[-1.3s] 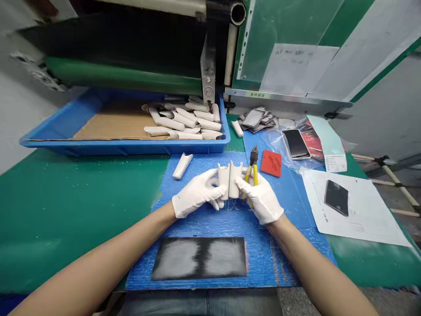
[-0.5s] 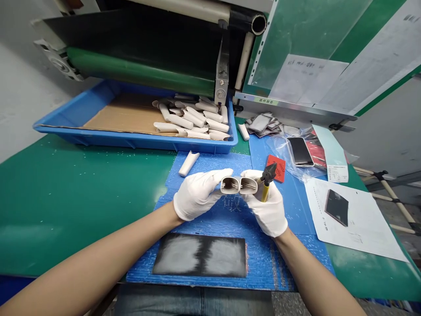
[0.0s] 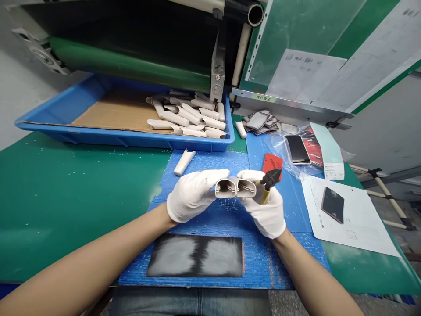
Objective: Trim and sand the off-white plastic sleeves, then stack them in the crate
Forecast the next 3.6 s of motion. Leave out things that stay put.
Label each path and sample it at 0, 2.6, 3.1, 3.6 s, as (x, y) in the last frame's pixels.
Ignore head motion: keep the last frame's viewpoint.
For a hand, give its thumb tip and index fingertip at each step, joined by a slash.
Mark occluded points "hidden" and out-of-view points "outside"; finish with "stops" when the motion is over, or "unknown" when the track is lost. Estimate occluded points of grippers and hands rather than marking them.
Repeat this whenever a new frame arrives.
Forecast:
off-white plastic sleeve: (226, 188) (240, 217) (238, 224) (225, 223)
off-white plastic sleeve: (246, 188) (263, 208) (256, 207) (248, 205)
yellow-handled cutting pliers: (268, 183) (284, 195) (279, 193) (273, 192)
left hand: (219, 187)/(227, 173) (227, 199)/(235, 199) (222, 190)/(212, 211) (224, 184)/(221, 210)
right hand: (237, 189)/(242, 177) (243, 216)/(237, 193) unknown

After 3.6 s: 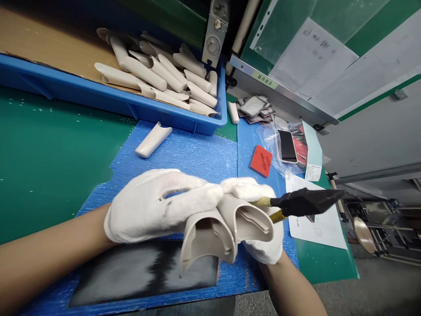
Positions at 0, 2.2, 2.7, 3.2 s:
off-white plastic sleeve: (207, 237) hidden (212, 198) hidden
off-white plastic sleeve: (247, 221) (233, 200) (242, 198) (243, 195)
yellow-handled cutting pliers: (289, 205) (272, 189) (274, 187) (271, 182)
right hand: (242, 236)/(236, 196) (225, 210)/(235, 184) (220, 207)/(234, 181) (224, 205)/(232, 177)

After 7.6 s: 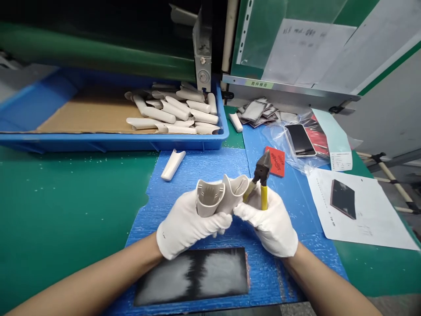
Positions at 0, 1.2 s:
off-white plastic sleeve: (209, 198) (189, 206)
off-white plastic sleeve: (232, 193) (223, 215)
yellow-handled cutting pliers: (261, 178) (277, 197)
left hand: (237, 216)/(227, 211) (214, 232)/(212, 227)

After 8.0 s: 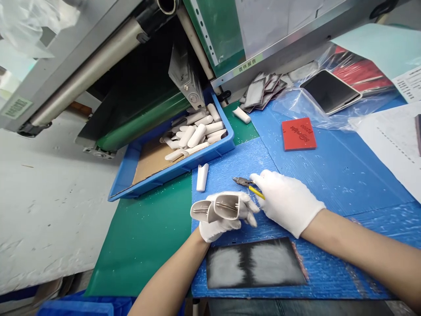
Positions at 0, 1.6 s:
off-white plastic sleeve: (226, 207) (169, 289)
off-white plastic sleeve: (203, 211) (247, 247)
yellow-handled cutting pliers: (251, 186) (259, 160)
left hand: (240, 227)/(249, 201) (232, 247)/(237, 209)
right hand: (263, 193)/(256, 186) (248, 181)/(249, 170)

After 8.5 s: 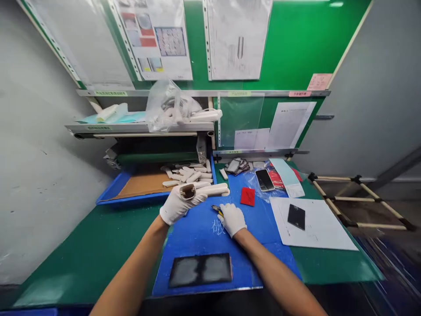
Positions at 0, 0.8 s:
right hand: (220, 216)/(221, 210) (195, 230)/(191, 230)

